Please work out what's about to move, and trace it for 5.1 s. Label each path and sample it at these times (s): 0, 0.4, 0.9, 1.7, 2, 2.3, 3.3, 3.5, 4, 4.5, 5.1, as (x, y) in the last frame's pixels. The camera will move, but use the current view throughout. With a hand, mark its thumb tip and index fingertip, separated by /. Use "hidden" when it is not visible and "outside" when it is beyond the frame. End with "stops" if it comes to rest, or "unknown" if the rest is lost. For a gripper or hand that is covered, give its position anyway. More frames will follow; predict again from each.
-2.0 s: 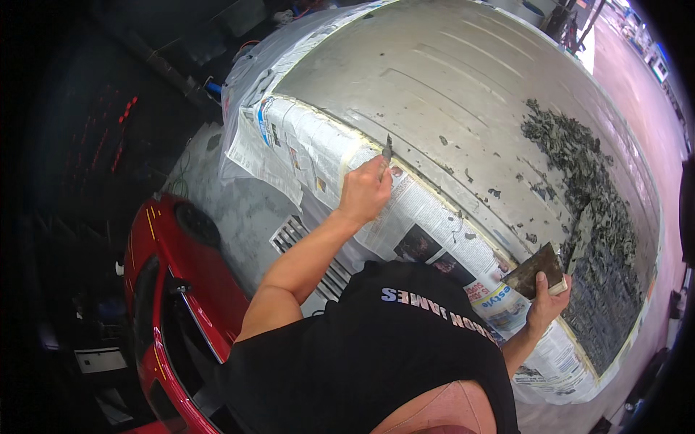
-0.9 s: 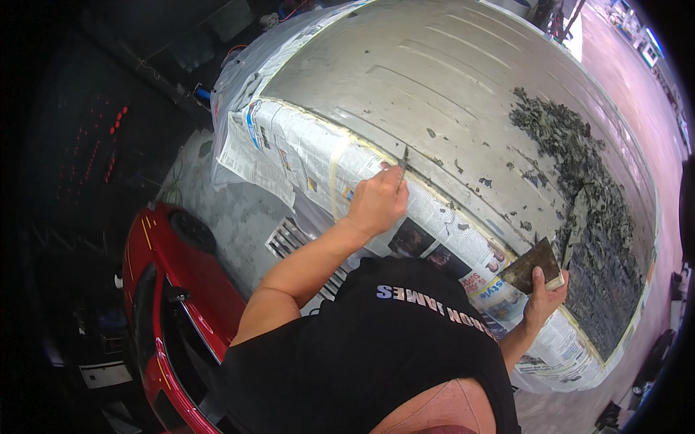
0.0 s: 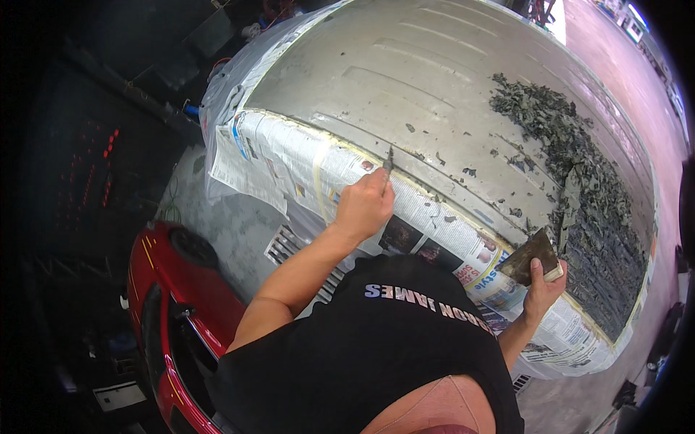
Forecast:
narrow putty knife with wooden handle: (388, 166) (442, 151) (526, 158) (462, 104) (377, 96) (334, 117) (378, 88) (322, 94) (315, 119) stops
wide metal scraper with white grip: (532, 257) (540, 263) (561, 172) (620, 164) (611, 182) (592, 188) (544, 205) (443, 166) (417, 151) (461, 132) (458, 154)
left hand: (390, 184)/(383, 173) (437, 159)/(432, 147) (525, 165)/(523, 151) (457, 110)/(453, 100) (369, 104)/(367, 96) (332, 124)/(329, 118) (367, 87)/(365, 86) (316, 99)/(316, 100) (308, 128)/(307, 126) stops
right hand: (536, 258)/(545, 261) (544, 263)/(552, 266) (567, 196)/(568, 192) (624, 172)/(631, 167) (613, 187)/(620, 182) (598, 190)/(604, 188) (548, 215)/(547, 206) (468, 187)/(456, 175) (437, 169)/(426, 156) (460, 162)/(456, 143) (466, 184)/(463, 167)

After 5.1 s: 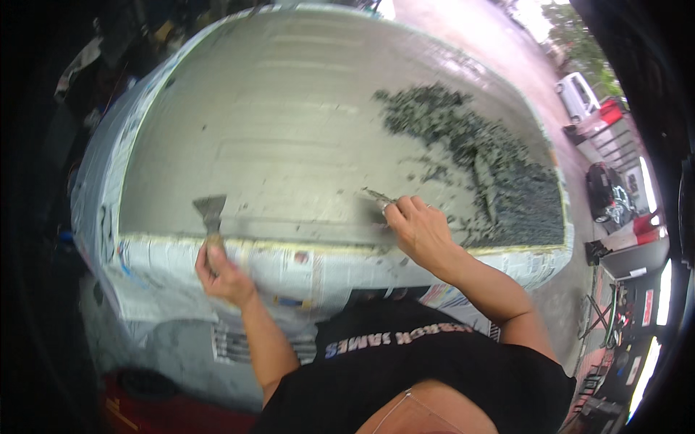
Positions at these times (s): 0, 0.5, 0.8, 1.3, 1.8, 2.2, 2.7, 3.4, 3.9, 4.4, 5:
wide metal scraper with white grip: (380, 200) (377, 183) (360, 181) (357, 189) (350, 206) (353, 213) (357, 209) (356, 202) (356, 209) (356, 180) (364, 145)
right hand: (401, 224)/(391, 211) (399, 204)/(386, 188) (374, 208)/(362, 192) (382, 214)/(363, 200) (381, 214)/(362, 205) (390, 224)/(364, 212) (388, 219)/(366, 203) (389, 220)/(366, 204) (387, 216)/(368, 198) (383, 204)/(366, 187) (385, 171)/(373, 155)

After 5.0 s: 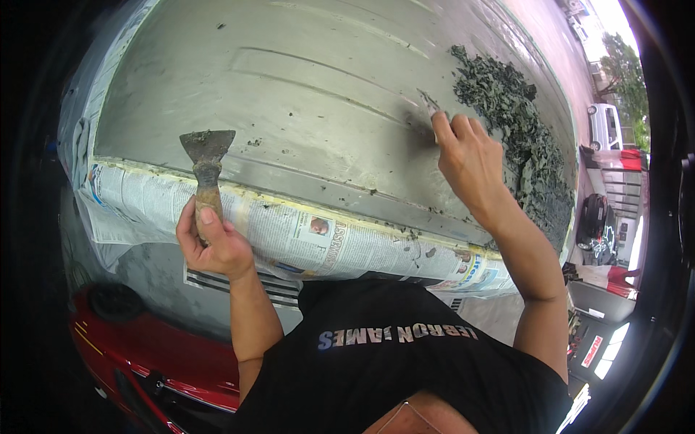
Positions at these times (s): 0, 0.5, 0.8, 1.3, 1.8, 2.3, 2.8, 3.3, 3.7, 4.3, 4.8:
narrow putty knife with wooden handle: (207, 181) (200, 184) (202, 185) (184, 202) (190, 197) (187, 192) (187, 186) (184, 186) (184, 179) (185, 185) (190, 169)
wide metal scraper with white grip: (431, 105) (342, 176) (286, 167) (269, 105) (279, 84) (351, 105) (374, 113) (413, 151) (439, 118) (484, 98) (585, 169)
left hand: (202, 210)/(195, 198) (199, 211)/(191, 201) (201, 215)/(191, 204) (184, 231)/(180, 216) (188, 228)/(185, 212) (187, 222)/(184, 207) (184, 218)/(181, 203) (183, 217)/(179, 203) (183, 211)/(179, 198) (181, 215)/(178, 201) (184, 198)/(183, 187)
right hand: (445, 145)/(439, 122) (379, 205)/(360, 182) (322, 190)/(302, 168) (295, 141)/(285, 117) (306, 120)/(292, 95) (374, 140)/(364, 113) (392, 144)/(383, 120) (429, 178)/(419, 156) (449, 150)/(444, 130) (486, 115)/(484, 101) (592, 167)/(594, 165)

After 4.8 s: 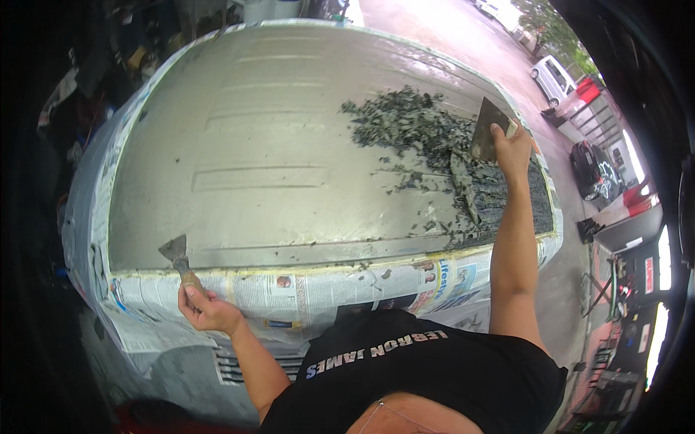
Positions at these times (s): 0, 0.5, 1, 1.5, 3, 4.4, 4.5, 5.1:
narrow putty knife with wooden handle: (184, 270) (310, 148) (441, 133) (441, 133) (347, 119) (215, 251) stops
wide metal scraper with white grip: (492, 129) (511, 131) (467, 105) (457, 118) (485, 113) (382, 297) (381, 297) (359, 275)
left hand: (184, 291)/(182, 285) (297, 156)/(296, 154) (436, 119)/(431, 128) (434, 115)/(429, 123) (341, 123)/(326, 115) (214, 269)/(206, 266) stops
right hand: (495, 123)/(498, 120) (521, 135)/(515, 129) (486, 92)/(468, 94) (468, 99)/(456, 109) (497, 115)/(500, 115) (408, 307)/(398, 300) (407, 307)/(397, 299) (381, 295)/(370, 284)

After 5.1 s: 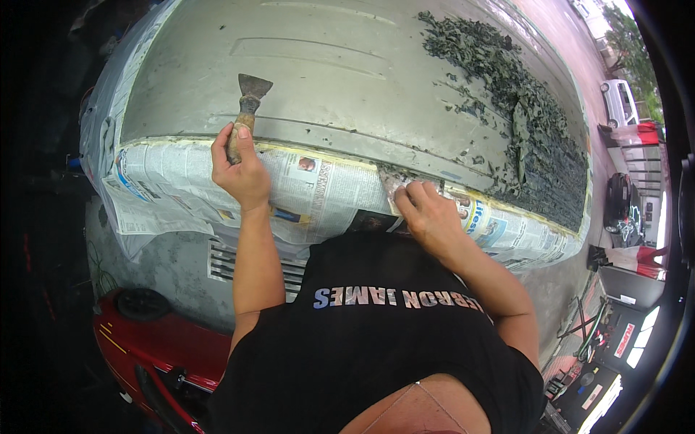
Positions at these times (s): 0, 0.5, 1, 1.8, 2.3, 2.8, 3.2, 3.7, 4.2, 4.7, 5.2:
narrow putty knife with wooden handle: (247, 112) (244, 111) (239, 117) (253, 83) (415, 76) (496, 90) (479, 62) (449, 22) (339, 65) (284, 87) (312, 89)
wide metal scraper with white grip: (395, 183) (529, 115) (363, 176) (526, 113) (545, 117) (520, 112) (534, 151) (534, 183) (508, 151) (514, 80) (466, 121)
left hand: (240, 129)/(233, 125) (240, 129)/(232, 125) (236, 134)/(228, 132) (252, 108)/(243, 100) (399, 60)/(398, 71) (489, 69)/(485, 78) (455, 44)/(441, 37) (437, 9)/(426, 18) (321, 74)/(321, 67) (273, 102)/(270, 90) (301, 109)/(296, 93)
right hand: (411, 214)/(404, 196) (535, 124)/(529, 112) (390, 203)/(376, 184) (517, 123)/(521, 121) (561, 117)/(548, 109) (527, 99)/(514, 103) (546, 140)/(544, 142) (547, 184)/(545, 178) (516, 152)/(515, 144) (524, 80)/(528, 71) (483, 139)/(479, 123)

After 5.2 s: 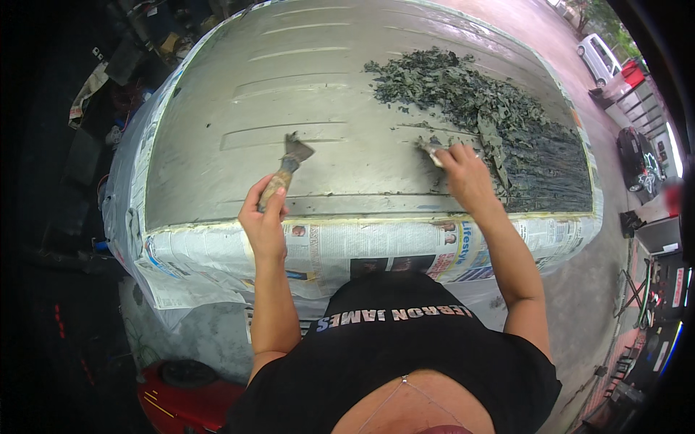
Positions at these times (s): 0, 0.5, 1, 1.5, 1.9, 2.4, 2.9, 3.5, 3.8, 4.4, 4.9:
narrow putty knife with wooden handle: (286, 170) (246, 218) (253, 225) stops
wide metal scraper with white grip: (431, 153) (457, 125) (465, 119) (438, 151) (453, 135) (450, 155) (438, 152) (416, 170) (421, 146) (405, 149) (409, 132)
left hand: (281, 190)/(275, 177) (251, 236)/(240, 227) (257, 244)/(244, 236) (253, 242)/(242, 234) (253, 244)/(242, 236) (253, 241)/(241, 233) (250, 240)/(239, 233) (250, 238)/(239, 231) (249, 240)/(238, 234) stops
right hand: (452, 164)/(443, 151) (466, 142)/(459, 131) (477, 133)/(468, 121) (455, 161)/(446, 148) (464, 154)/(458, 145) (461, 166)/(453, 155) (453, 171)/(444, 161) (437, 178)/(430, 168) (434, 161)/(426, 149) (427, 156)/(416, 141) (425, 150)/(414, 142)

